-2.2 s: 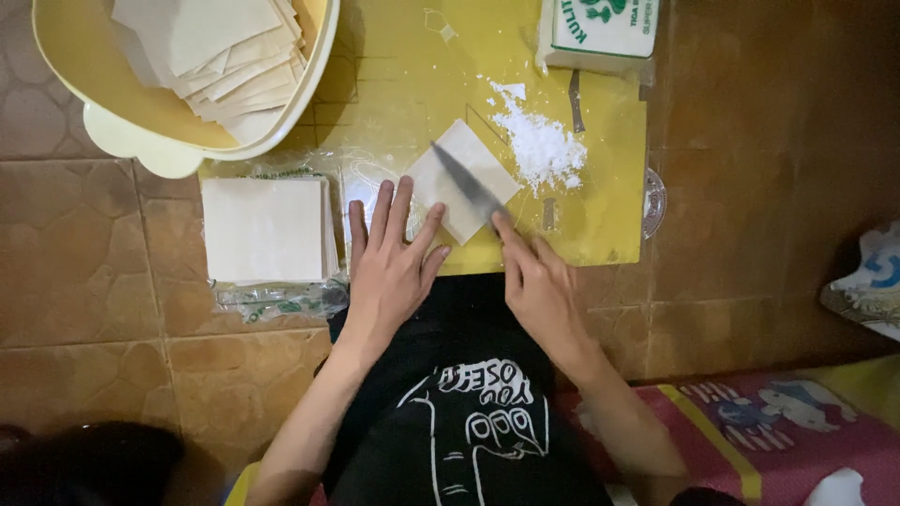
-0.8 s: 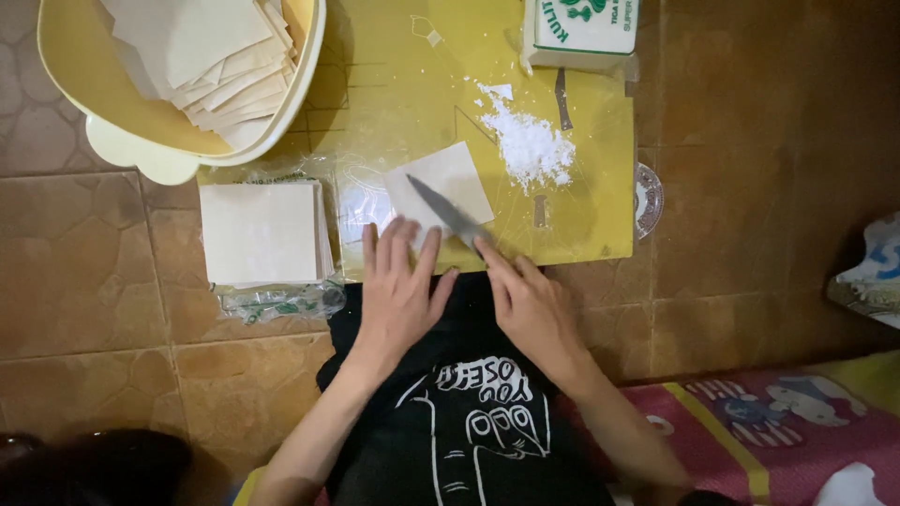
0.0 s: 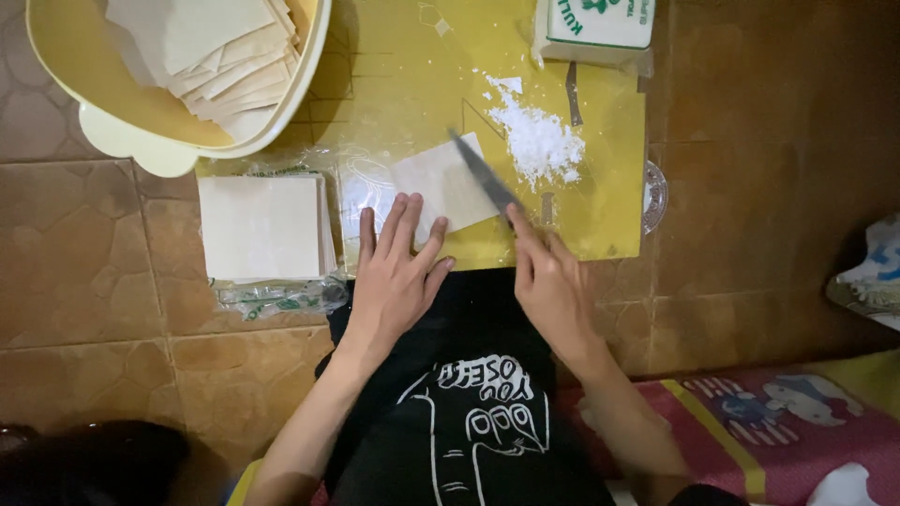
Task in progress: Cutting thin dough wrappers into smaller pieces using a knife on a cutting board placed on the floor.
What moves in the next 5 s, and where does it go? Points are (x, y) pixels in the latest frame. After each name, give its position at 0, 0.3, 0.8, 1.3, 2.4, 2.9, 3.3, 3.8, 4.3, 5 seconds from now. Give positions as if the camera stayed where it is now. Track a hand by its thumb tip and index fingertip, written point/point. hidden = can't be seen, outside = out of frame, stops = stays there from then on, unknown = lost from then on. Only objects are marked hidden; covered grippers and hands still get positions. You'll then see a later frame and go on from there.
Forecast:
kitchen knife: (494, 187) (497, 181) (496, 169) (470, 211) (517, 189) (526, 186) (558, 163) (474, 198) (461, 209) (477, 199)
left hand: (454, 259)/(444, 223) (455, 258)/(444, 222) (453, 257)/(443, 222) (456, 260)/(446, 223) (444, 227)/(438, 214) (436, 231)/(435, 218) (393, 161)/(398, 135) (443, 246)/(442, 216) (450, 270)/(446, 236) (448, 264)/(447, 235)
right hand: (520, 245)/(506, 209) (521, 239)/(508, 202) (521, 229)/(510, 190) (500, 270)/(485, 230) (538, 248)/(526, 213) (550, 248)/(540, 210) (573, 237)/(568, 194) (511, 251)/(493, 215) (491, 263)/(475, 225) (499, 255)/(489, 216)

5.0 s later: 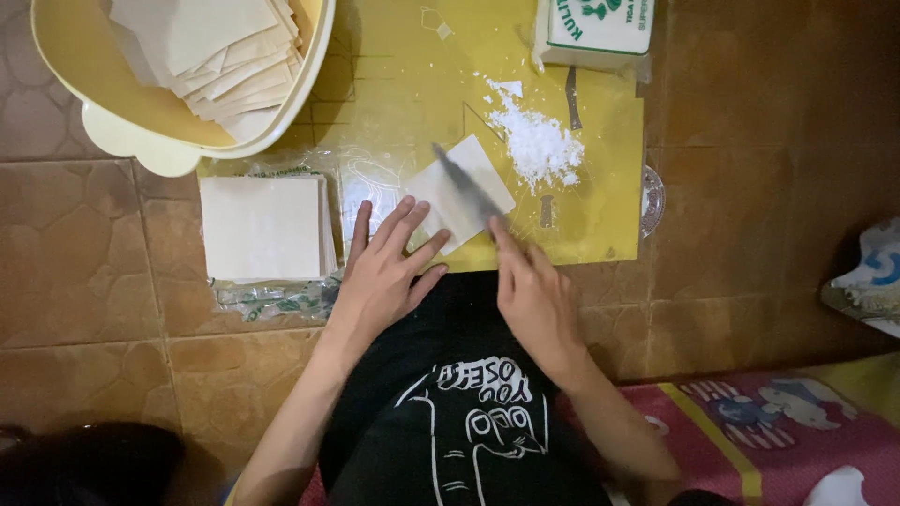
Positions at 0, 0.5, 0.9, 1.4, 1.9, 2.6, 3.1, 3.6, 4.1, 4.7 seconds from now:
kitchen knife: (480, 201) (478, 201) (491, 197) (493, 197) (520, 184) (491, 210) (511, 199) (474, 216) (509, 206) (487, 211)
left hand: (450, 265)/(449, 237) (449, 265)/(448, 237) (448, 266)/(449, 236) (449, 266)/(450, 237) (447, 267)/(448, 236) (460, 267)/(456, 228) (458, 267)/(457, 230) (465, 266)/(460, 226) (463, 263)/(460, 226) (481, 271)/(473, 229)
right hand: (501, 257)/(492, 219) (500, 260)/(491, 221) (510, 256)/(501, 216) (515, 252)/(504, 215) (536, 246)/(529, 208) (518, 265)/(505, 227) (533, 255)/(520, 217) (502, 273)/(490, 232) (530, 264)/(521, 226) (513, 260)/(498, 224)

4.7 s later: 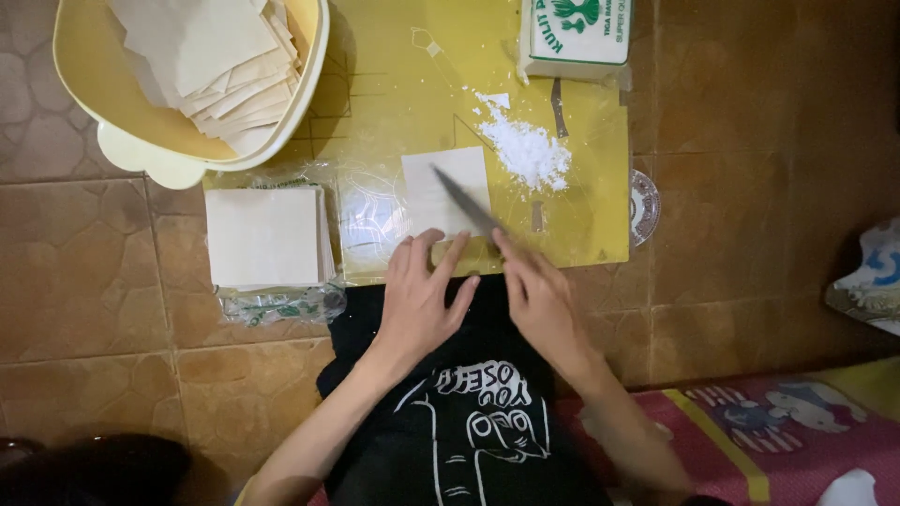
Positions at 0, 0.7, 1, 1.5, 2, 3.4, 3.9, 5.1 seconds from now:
kitchen knife: (480, 216) (470, 210) (473, 207) (513, 188) (497, 198) (500, 203) (528, 180) (531, 179)
square dough wrapper: (447, 193) (447, 194) (447, 195) (435, 188) (415, 174) (414, 179) (410, 184) (407, 183)
left hand: (476, 275)/(466, 234) (452, 271)/(442, 237) (451, 273)/(443, 238) (473, 269)/(460, 223) (441, 233)/(420, 198) (442, 242)/(424, 201) (469, 174)/(471, 149) (333, 96)/(362, 45)
right hand: (505, 264)/(490, 229) (492, 260)/(476, 228) (501, 260)/(486, 228) (540, 248)/(527, 213) (524, 255)/(510, 218) (526, 259)/(512, 223) (550, 242)/(540, 199) (549, 238)/(547, 200)

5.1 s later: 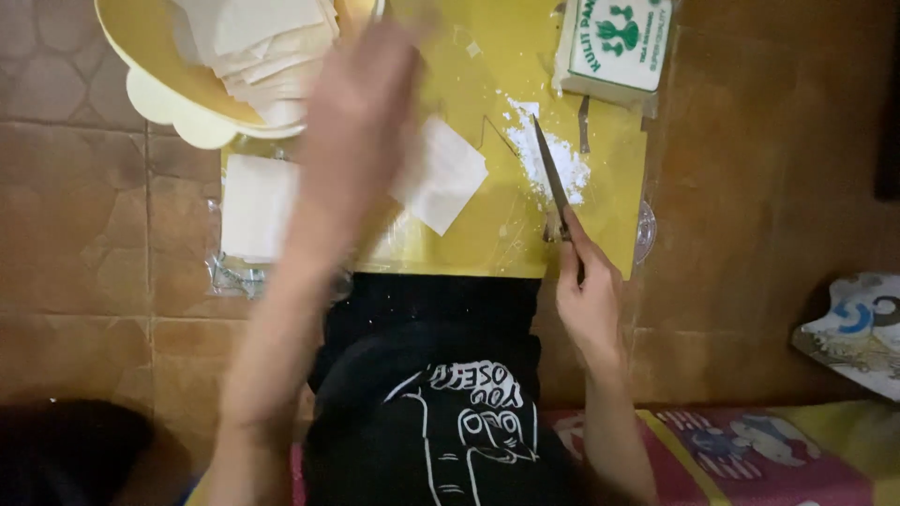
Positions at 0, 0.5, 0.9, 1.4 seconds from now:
kitchen knife: (555, 186) (539, 186) (577, 189) (567, 185)
square dough wrapper: (437, 176) (437, 176) (442, 219) (460, 218)
left hand: (383, 73)/(426, 25) (415, 194)/(433, 177) (455, 298)/(464, 237) (423, 204)/(426, 188)
right hand: (566, 245)/(567, 208) (553, 241)/(548, 203) (587, 255)/(584, 212) (560, 242)/(544, 245)

